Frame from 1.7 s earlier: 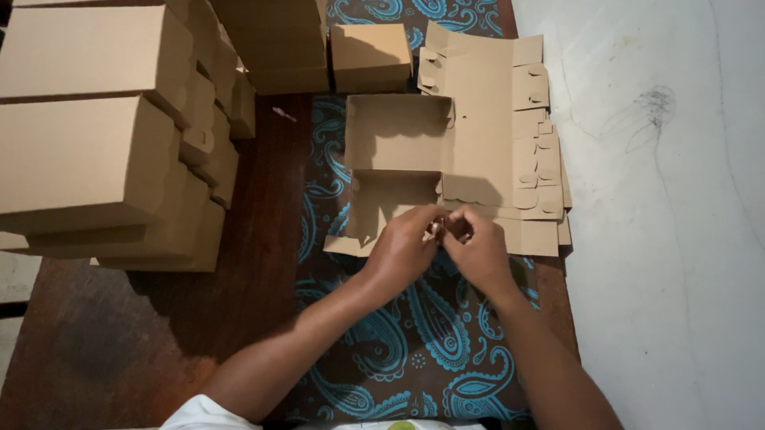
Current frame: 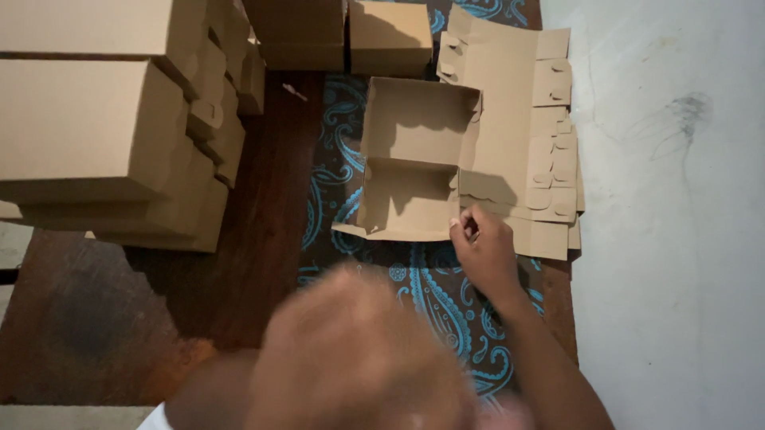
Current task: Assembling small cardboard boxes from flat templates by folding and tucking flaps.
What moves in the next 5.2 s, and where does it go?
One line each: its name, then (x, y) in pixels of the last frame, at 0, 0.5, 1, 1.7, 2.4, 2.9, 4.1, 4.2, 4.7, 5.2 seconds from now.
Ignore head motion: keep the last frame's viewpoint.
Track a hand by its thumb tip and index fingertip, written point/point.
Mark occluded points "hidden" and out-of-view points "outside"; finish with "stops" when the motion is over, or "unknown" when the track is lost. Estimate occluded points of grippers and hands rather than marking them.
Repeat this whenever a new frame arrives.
left hand: (490, 327)/(432, 317) (355, 201)/(349, 186) (358, 207)/(357, 200) (345, 212)/(346, 211) (355, 209)/(357, 208) (370, 216)/(367, 215) (365, 224)/(362, 221) (367, 224)/(364, 221) (370, 224)/(358, 228) (367, 213)/(359, 210)
right hand: (454, 223)/(464, 236) (451, 225)/(461, 231) (414, 233)/(417, 224) (367, 253)/(374, 256) (382, 234)/(369, 214) (377, 233)/(368, 211) (373, 233)/(372, 217) (372, 233)/(371, 214) (379, 230)/(380, 214) (466, 180)/(464, 157)

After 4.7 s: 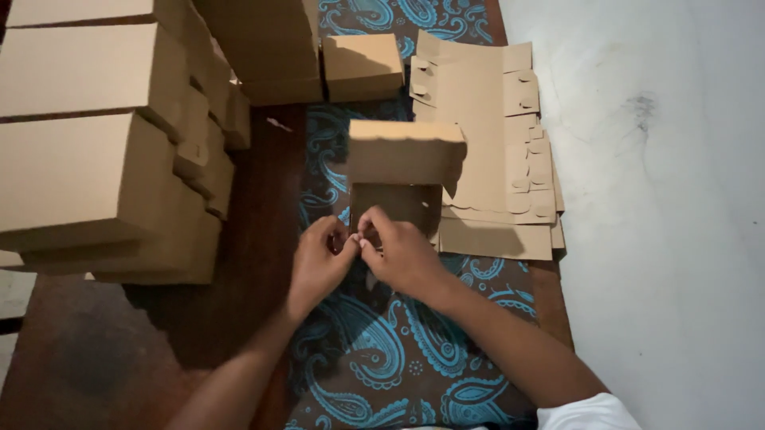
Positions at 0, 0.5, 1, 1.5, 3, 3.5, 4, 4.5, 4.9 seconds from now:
small brown cardboard box with hinged lid: (399, 185) (386, 178) (386, 172) (374, 174) (366, 191) (362, 190) (359, 189) stops
left hand: (355, 241)/(343, 245) (352, 230)/(344, 227) (342, 166)/(331, 150) (323, 173)/(328, 137) (333, 223)/(331, 161) (343, 226)/(337, 168) (346, 223)/(337, 167) stops
right hand: (362, 245)/(362, 230) (436, 190)/(432, 169) (438, 166)/(446, 133) (429, 177)/(424, 139) (420, 191)/(407, 174) (409, 223)/(392, 188) (391, 228)/(387, 191) stops

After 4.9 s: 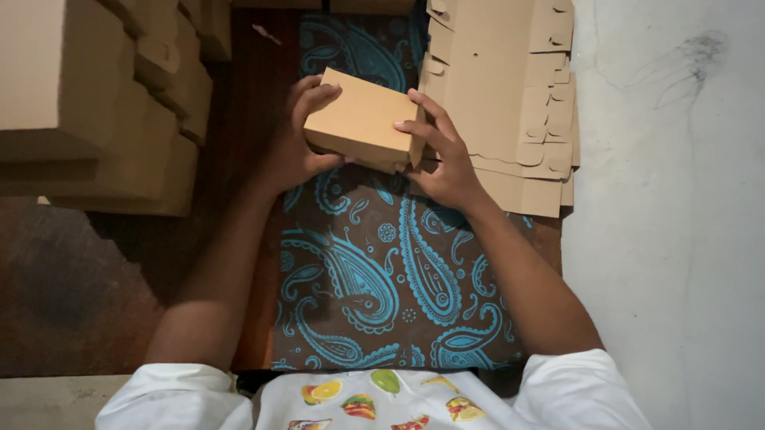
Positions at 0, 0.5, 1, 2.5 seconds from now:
small brown cardboard box with hinged lid: (362, 119) (361, 119) (364, 118) (368, 98)
left hand: (351, 159)/(335, 91) (356, 162)/(335, 88) (331, 127)/(335, 90) (329, 120)/(329, 87)
right hand: (397, 165)/(397, 128) (401, 155)/(397, 122) (402, 153)/(394, 130) (419, 133)/(412, 106)

